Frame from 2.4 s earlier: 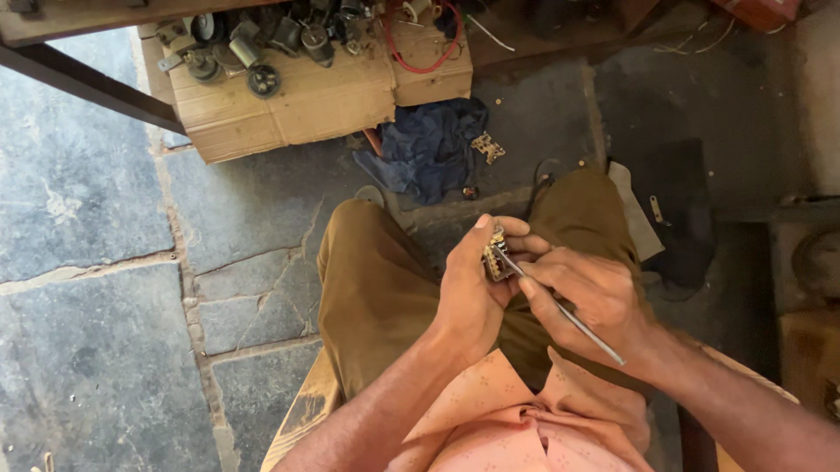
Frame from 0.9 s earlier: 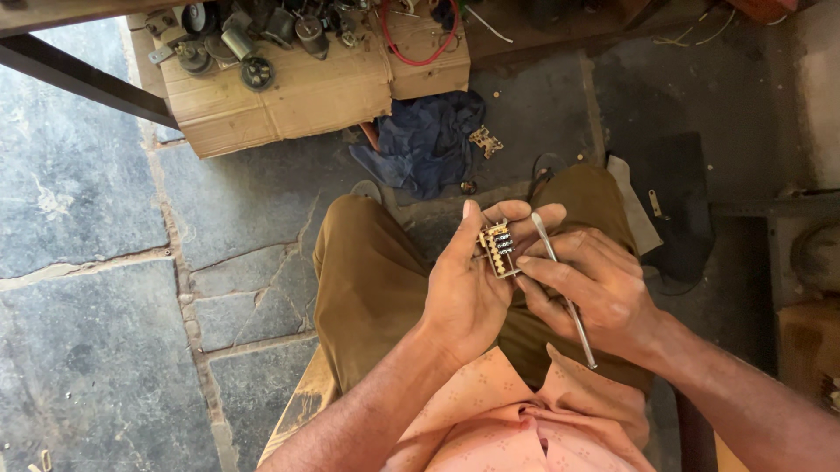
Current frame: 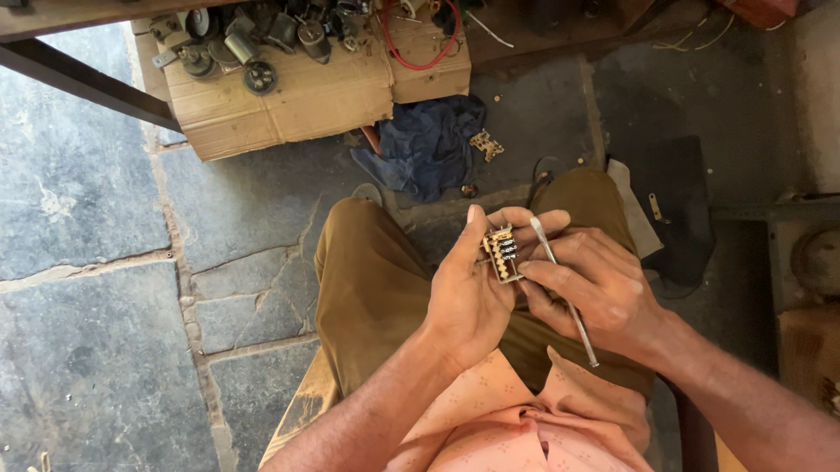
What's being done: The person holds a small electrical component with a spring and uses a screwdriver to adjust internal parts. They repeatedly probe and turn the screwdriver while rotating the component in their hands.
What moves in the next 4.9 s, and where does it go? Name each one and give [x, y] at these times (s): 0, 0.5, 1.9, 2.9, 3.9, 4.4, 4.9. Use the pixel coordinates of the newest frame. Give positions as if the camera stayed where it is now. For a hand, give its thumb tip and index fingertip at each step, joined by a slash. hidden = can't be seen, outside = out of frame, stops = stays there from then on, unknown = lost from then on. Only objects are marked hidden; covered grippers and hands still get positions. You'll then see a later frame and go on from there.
small number-wheel counter mechanism: [503, 253] [508, 256] [539, 225] [546, 223] [551, 229] stops
thin metal screwdriver: [564, 292] [563, 298] [603, 238] [609, 233] [606, 242] [602, 244] [600, 246]
left hand: [468, 207]/[525, 218] [478, 210]/[529, 228] [510, 216]/[519, 210] [506, 220]/[503, 226] stops
right hand: [530, 284]/[533, 266] [532, 287]/[535, 274] [562, 228]/[543, 215] [553, 242]/[552, 204] [549, 242]/[551, 211] [544, 247]/[544, 216] [543, 245]/[545, 218]

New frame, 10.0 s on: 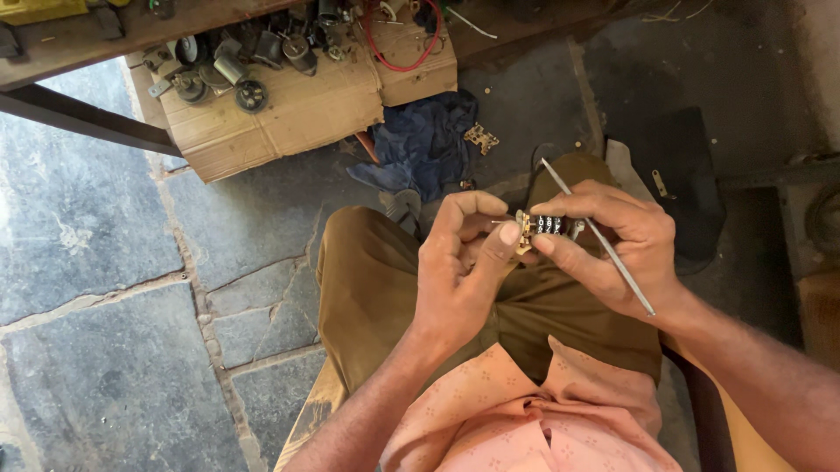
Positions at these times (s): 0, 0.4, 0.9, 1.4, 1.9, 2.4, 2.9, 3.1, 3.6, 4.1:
small number-wheel counter mechanism: [543, 228] [543, 230] [541, 232] [545, 235] [546, 245] [549, 247] [551, 241] [553, 242] [556, 246] [542, 233]
thin metal screwdriver: [598, 236] [600, 238] [599, 240] [600, 245] [597, 254] [592, 251] [598, 248] [602, 248] [605, 252] [594, 243]
left hand: [505, 228]/[504, 219] [507, 226]/[506, 231] [505, 224]/[505, 236] [505, 233]/[506, 229] [514, 242]/[517, 240] [520, 248]/[520, 246] [523, 240]/[519, 239] [524, 240]/[520, 240] [526, 240]/[517, 245] [507, 218]/[502, 229]
right hand: [541, 239]/[541, 210] [542, 239]/[538, 213] [543, 242]/[536, 216] [546, 248]/[544, 221] [545, 257]/[542, 235] [545, 257]/[534, 237] [551, 247]/[540, 229] [553, 247]/[543, 230] [554, 251]/[542, 231] [544, 247]/[535, 220]

